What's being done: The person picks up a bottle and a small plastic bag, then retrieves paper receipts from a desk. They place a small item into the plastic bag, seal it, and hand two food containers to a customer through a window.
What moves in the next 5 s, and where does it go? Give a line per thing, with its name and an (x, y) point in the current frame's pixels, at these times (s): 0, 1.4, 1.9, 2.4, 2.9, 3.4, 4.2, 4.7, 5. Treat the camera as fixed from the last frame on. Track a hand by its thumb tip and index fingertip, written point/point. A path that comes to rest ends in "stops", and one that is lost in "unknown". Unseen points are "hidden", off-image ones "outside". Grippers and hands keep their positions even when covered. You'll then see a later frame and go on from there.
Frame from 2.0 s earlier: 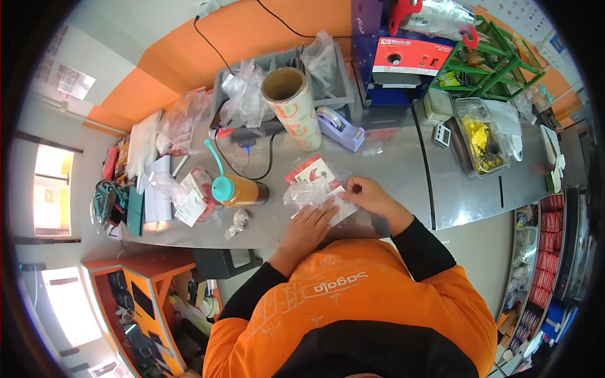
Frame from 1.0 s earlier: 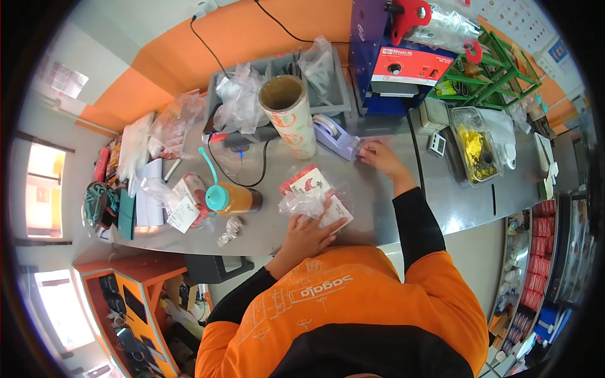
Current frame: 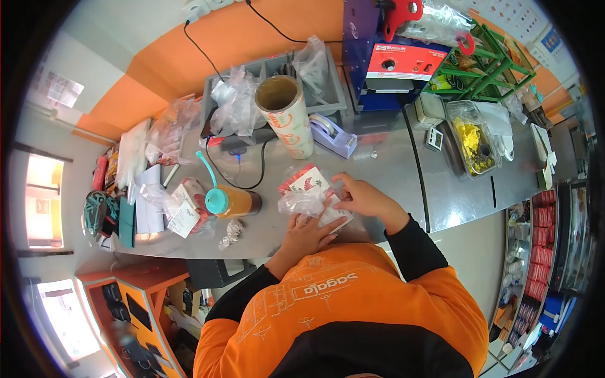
white paper receipt: (335, 215) (367, 197) stops
pink pack of small plastic bags: hidden (170, 211) (170, 211) (170, 211) (170, 211) (170, 211) (170, 211) (166, 212) (131, 247)
left hand: (334, 234)/(345, 218) (224, 258)/(214, 245) (171, 288)/(163, 279) (180, 285)/(176, 276) (129, 350)/(130, 351) outside (176, 249)/(169, 243) (159, 219)/(158, 219) (128, 240)/(128, 239)
right hand: (339, 206)/(334, 181) (261, 275)/(257, 263) (218, 247)/(216, 238) (217, 234)/(208, 222) (289, 288)/(284, 282) (303, 287)/(302, 278) (325, 223)/(330, 206) (278, 245)/(276, 237) (161, 271)/(152, 263)

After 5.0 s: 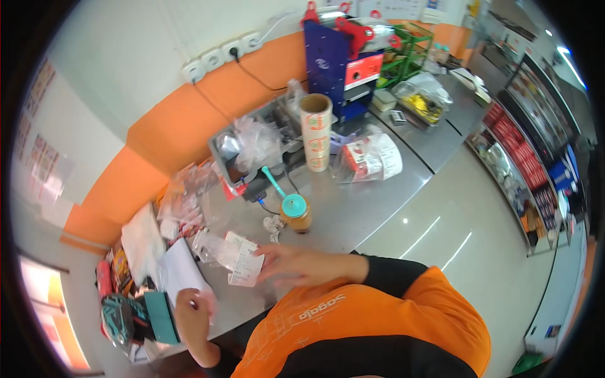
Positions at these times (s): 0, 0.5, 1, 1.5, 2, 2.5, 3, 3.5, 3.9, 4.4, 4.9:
pink pack of small plastic bags: (206, 304) (260, 308) (271, 300) (274, 301) (264, 299) (264, 298) (239, 299) (215, 287) (227, 298) hidden hidden
small clear plastic bag: hidden hidden hidden hidden hidden hidden (290, 269) (298, 270) (311, 279) (436, 270) (487, 259)
left hand: (199, 297)/(198, 297) (243, 294)/(245, 294) (268, 292)/(269, 295) (296, 321)/(287, 283) (286, 310)/(267, 275) (280, 304)/(275, 279) (244, 311)/(241, 288) (208, 278)/(184, 269) (218, 295)/(212, 288) (440, 274)/(438, 272) (485, 260)/(482, 261)
right hand: (280, 284)/(266, 280) (258, 306)/(251, 300) (277, 302)/(275, 296) (274, 303)/(275, 295) (270, 306)/(266, 299) (272, 299)/(272, 293) (295, 259)/(293, 256) (313, 270)/(309, 269) (328, 277)/(324, 275) (443, 279)/(446, 279) (486, 263)/(485, 266)

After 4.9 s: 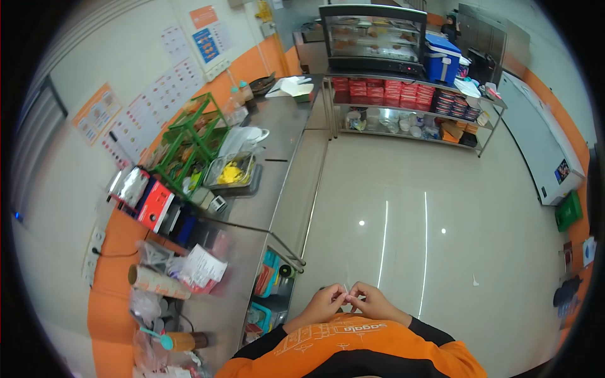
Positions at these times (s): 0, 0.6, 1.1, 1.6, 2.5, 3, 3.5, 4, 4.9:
small clear plastic bag: (347, 291) (368, 186) (384, 132) (334, 127) (319, 112) (325, 111) (327, 116) (332, 120) (342, 127)
open red food box with white interior: (297, 89) (297, 89) (297, 89) (297, 89) (306, 72) (323, 88) (339, 63) (362, 87) (376, 95)
left hand: (344, 295)/(344, 296) (368, 188)/(366, 190) (381, 133)/(377, 135) (328, 126)/(326, 125) (317, 112)/(317, 114) (320, 111)/(321, 113) (323, 116)/(322, 118) (323, 115)/(321, 117) (336, 126)/(337, 129)
right hand: (347, 298)/(351, 299) (369, 189)/(371, 192) (383, 131)/(386, 128) (327, 100)/(325, 96) (312, 70)/(309, 70) (333, 80)/(329, 82) (348, 64)/(346, 63) (365, 92)/(364, 92) (364, 96)/(367, 97)

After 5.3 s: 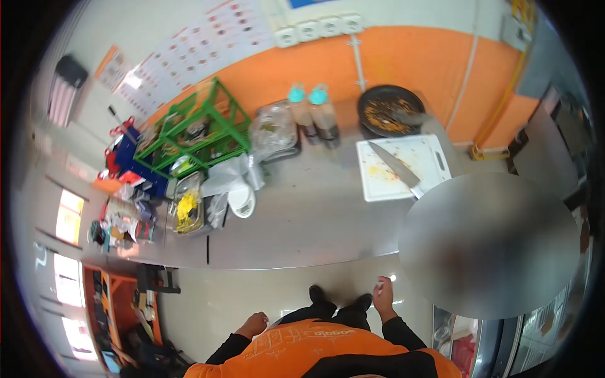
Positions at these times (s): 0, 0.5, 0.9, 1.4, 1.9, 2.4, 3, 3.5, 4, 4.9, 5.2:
squeeze bottle of amber sauce with teal cap: hidden (119, 233) (119, 233) (119, 233) (119, 233) (119, 233) (119, 233) (119, 233) (119, 231) (97, 219) (95, 221)
small clear plastic bag: (274, 323) (240, 327) (214, 329) (182, 328) (154, 316) (132, 307) (112, 279) (111, 261) (110, 245) (98, 232) (95, 231)
left hand: (265, 321)/(266, 320) (252, 350)/(252, 351) (262, 353)/(263, 354) (181, 329)/(181, 331) (156, 319)/(154, 319) (133, 309)/(132, 309) (115, 278)/(111, 276) (114, 257)/(112, 255) (111, 245)/(110, 244) (99, 232)/(98, 230) (96, 232)/(95, 230)
right hand: (379, 286)/(382, 279) (310, 237)/(309, 234) (234, 255)/(236, 256) (184, 329)/(183, 326) (156, 315)/(151, 313) (133, 306)/(133, 306) (112, 277)/(112, 274) (110, 257)/(111, 256) (115, 238)/(116, 226) (95, 224)/(95, 212) (93, 225)/(92, 213)

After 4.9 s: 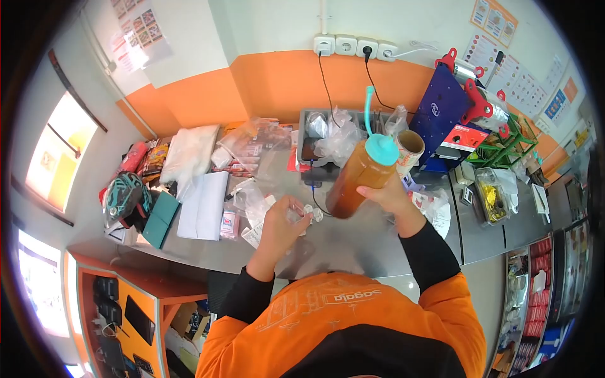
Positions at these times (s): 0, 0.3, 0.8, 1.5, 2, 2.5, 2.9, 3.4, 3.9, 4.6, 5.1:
squeeze bottle of amber sauce with teal cap: (362, 177) (378, 181) (422, 172) (371, 225) (363, 243) (370, 242) (371, 240) (372, 246) (371, 247) (371, 247) hidden
small clear plastic bag: (296, 215) (305, 214) (324, 216) (328, 210) (326, 217) (356, 235) (357, 232) (352, 237) (359, 240) (365, 247) (372, 251)
left hand: (310, 217)/(300, 210) (321, 216)/(311, 209) (344, 220)/(334, 212) (343, 215)/(338, 207) (342, 212)/(335, 210) (369, 237)/(365, 230) (369, 235)/(366, 229) (364, 242)/(362, 233) (363, 241)/(365, 235) (365, 251)/(367, 245) (363, 260)/(372, 250)
right hand: (357, 190)/(365, 150) (370, 194)/(375, 150) (428, 177)/(424, 133) (369, 240)/(371, 198) (366, 261)/(358, 229) (368, 261)/(359, 228) (369, 259)/(359, 226) (381, 253)/(373, 229) (382, 246)/(379, 241) (369, 254)/(375, 248) (370, 257)/(378, 254)

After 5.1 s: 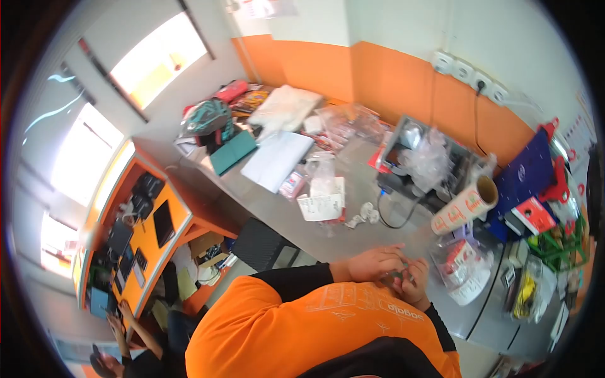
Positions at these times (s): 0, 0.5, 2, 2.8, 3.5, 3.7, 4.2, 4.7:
squeeze bottle of amber sauce with teal cap: hidden hidden hidden (399, 266) (420, 216) (414, 212) (412, 219) (425, 216)
small clear plastic bag: (401, 272) (404, 268) (372, 288) (354, 261) (344, 250) (343, 252) (340, 253) (333, 256)
left hand: (389, 276)/(402, 271) (398, 277)/(399, 268) (375, 296)/(379, 264) (368, 271)/(365, 259) (358, 260)/(351, 248) (357, 260)/(353, 244) (354, 261)/(353, 249) (349, 261)/(346, 251)
right hand: (396, 277)/(404, 279) (404, 269)/(406, 270) (370, 293)/(367, 289) (393, 279)/(406, 249) (446, 196)/(430, 190) (406, 227)/(421, 192) (446, 201)/(424, 195) (414, 228)/(436, 196)

